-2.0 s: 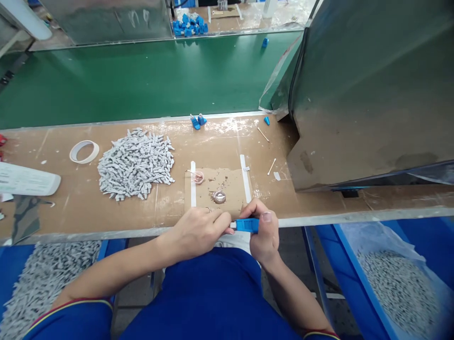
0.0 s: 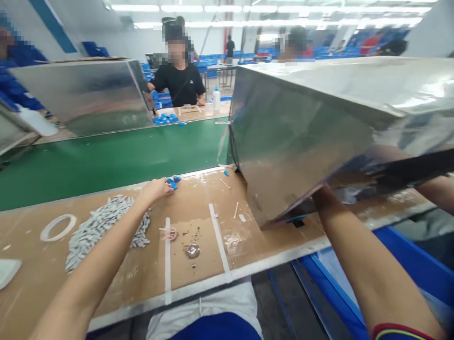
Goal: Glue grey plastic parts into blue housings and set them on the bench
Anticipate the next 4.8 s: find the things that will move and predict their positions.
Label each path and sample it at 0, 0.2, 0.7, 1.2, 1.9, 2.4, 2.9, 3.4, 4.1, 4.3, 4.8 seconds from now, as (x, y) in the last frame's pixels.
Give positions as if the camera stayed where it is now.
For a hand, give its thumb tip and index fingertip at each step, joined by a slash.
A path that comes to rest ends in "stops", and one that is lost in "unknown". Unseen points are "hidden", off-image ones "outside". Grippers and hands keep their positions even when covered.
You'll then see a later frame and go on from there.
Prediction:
blue plastic housing: hidden hidden hidden (252, 254) (229, 243) (224, 246) (218, 251) (217, 250) (225, 252) (227, 252) (227, 247)
small grey plastic part: hidden hidden hidden hidden (141, 234) (149, 260) (155, 254) (173, 254) (191, 247) (193, 246) (191, 243)
left hand: (171, 189)/(166, 187) (146, 211)/(145, 210) (145, 222)/(145, 218) (146, 221)/(149, 218) (138, 232)/(142, 234) (150, 263)/(156, 258) (155, 252)/(158, 253) (176, 256)/(179, 251) (191, 246)/(192, 247) stops

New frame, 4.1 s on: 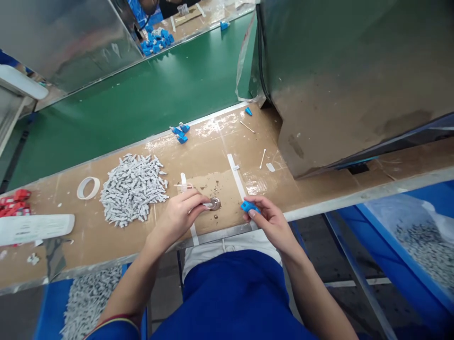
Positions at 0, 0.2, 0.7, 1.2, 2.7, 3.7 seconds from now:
blue plastic housing: (249, 207) (253, 206) (254, 202) (232, 214) (231, 223) (108, 136)
small grey plastic part: (209, 205) (217, 202) (217, 198) (213, 213) (214, 224) (92, 134)
left hand: (208, 204)/(210, 204) (211, 202)/(212, 204) (207, 202)/(209, 203) (209, 214)/(216, 211) (213, 223)/(204, 235) (159, 152)/(155, 157)
right hand: (248, 211)/(243, 202) (250, 208)/(243, 202) (248, 205)/(245, 200) (233, 213)/(223, 210) (224, 230)/(221, 219) (367, 198)/(361, 184)

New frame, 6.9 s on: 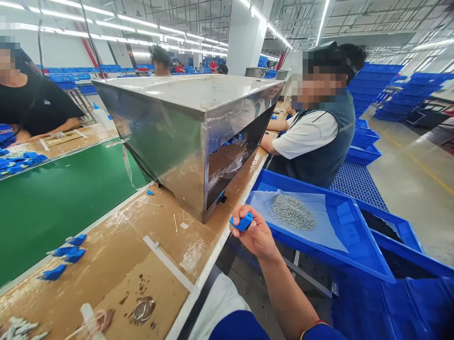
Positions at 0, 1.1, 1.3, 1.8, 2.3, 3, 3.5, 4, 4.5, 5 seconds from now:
blue plastic housing: (243, 222) (221, 228) (214, 221) (207, 227) (205, 231) (195, 247) (189, 254) (190, 254) (190, 256) (189, 258)
right hand: (252, 223)/(239, 219) (224, 227)/(214, 227) (218, 219)/(208, 214) (211, 227)/(204, 213) (211, 228)/(201, 219) (195, 243)/(191, 237) (188, 252)/(187, 244) (189, 252)/(187, 244) (188, 254)/(186, 248) (188, 256)/(186, 250)

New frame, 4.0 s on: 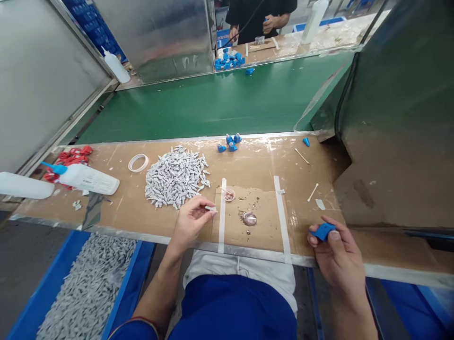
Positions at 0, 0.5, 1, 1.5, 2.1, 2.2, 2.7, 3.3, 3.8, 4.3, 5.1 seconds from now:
blue plastic housing: (323, 231) (321, 232) (319, 233) (309, 236) (301, 231) (299, 230) (298, 229) (306, 232) (289, 240) (295, 245) (297, 252)
small grey plastic part: (211, 209) (212, 212) (214, 220) (223, 221) (244, 218) (244, 219) (256, 215) (258, 212) (274, 232) (275, 239) (275, 245)
left hand: (216, 210)/(215, 208) (215, 213)/(213, 208) (213, 218)/(216, 219) (222, 223)/(225, 222) (246, 219)/(245, 218) (246, 219)/(244, 217) (258, 215)/(255, 218) (258, 212)/(257, 214) (273, 232)/(277, 233) (276, 238)/(284, 242) (277, 246)/(258, 247)
right hand: (329, 230)/(323, 219) (325, 231)/(317, 220) (323, 231)/(316, 222) (299, 238)/(302, 226) (293, 234)/(293, 224) (291, 233)/(290, 222) (294, 234)/(296, 231) (299, 234)/(295, 224) (278, 243)/(278, 229) (283, 248)/(284, 237) (289, 262)/(287, 246)

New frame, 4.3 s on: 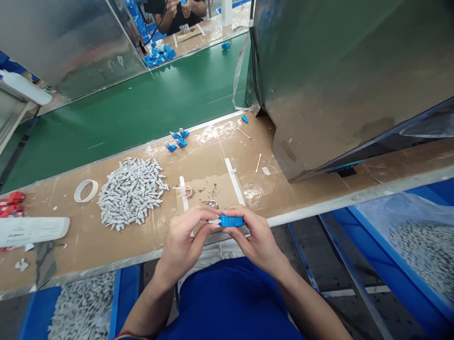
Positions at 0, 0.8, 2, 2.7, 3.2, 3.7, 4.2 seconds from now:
blue plastic housing: (231, 221) (226, 228) (232, 261) (239, 286) (239, 278) (239, 283) (236, 272)
small grey plastic part: (214, 222) (208, 229) (216, 259) (227, 285) (227, 282) (228, 278) (224, 273)
left hand: (214, 222)/(220, 223) (206, 230)/(202, 235) (219, 254)/(215, 266) (228, 283)/(224, 296) (225, 271)/(220, 281) (224, 274)/(225, 289) (230, 278)/(221, 280)
right hand: (224, 228)/(222, 217) (216, 240)/(216, 226) (255, 240)/(233, 263) (247, 265)/(252, 302) (253, 253)/(254, 290) (247, 267)/(253, 293) (241, 253)/(236, 274)

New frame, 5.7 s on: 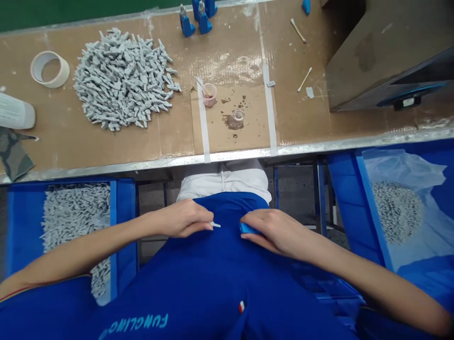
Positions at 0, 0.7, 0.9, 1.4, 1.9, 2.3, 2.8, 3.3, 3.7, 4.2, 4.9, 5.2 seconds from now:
blue plastic housing: (248, 228) (267, 149) (260, 147) (257, 146) (255, 142) (251, 141) (262, 133) (265, 137) (260, 134) (252, 141) stops
small grey plastic part: (214, 225) (198, 143) (204, 139) (211, 138) (204, 127) (210, 126) (208, 130) (211, 133) (216, 135) (230, 138) stops
left hand: (216, 227)/(198, 232) (197, 147)/(209, 133) (200, 141)/(212, 126) (204, 143)/(219, 124) (200, 124)/(218, 135) (206, 118)/(217, 146) (205, 129)/(219, 140) (210, 134)/(220, 127) (214, 135)/(217, 145) (224, 138)/(220, 146) (230, 141)/(217, 156) (230, 136)/(221, 152)
right hand: (237, 232)/(244, 232) (255, 159)/(249, 140) (250, 155)/(243, 136) (246, 156)/(249, 142) (244, 153)/(246, 138) (238, 155)/(246, 130) (244, 148)/(260, 123) (249, 149)/(264, 128) (245, 147)/(249, 115) (240, 151)/(244, 134) (239, 153)/(243, 135) (240, 154)/(244, 130)

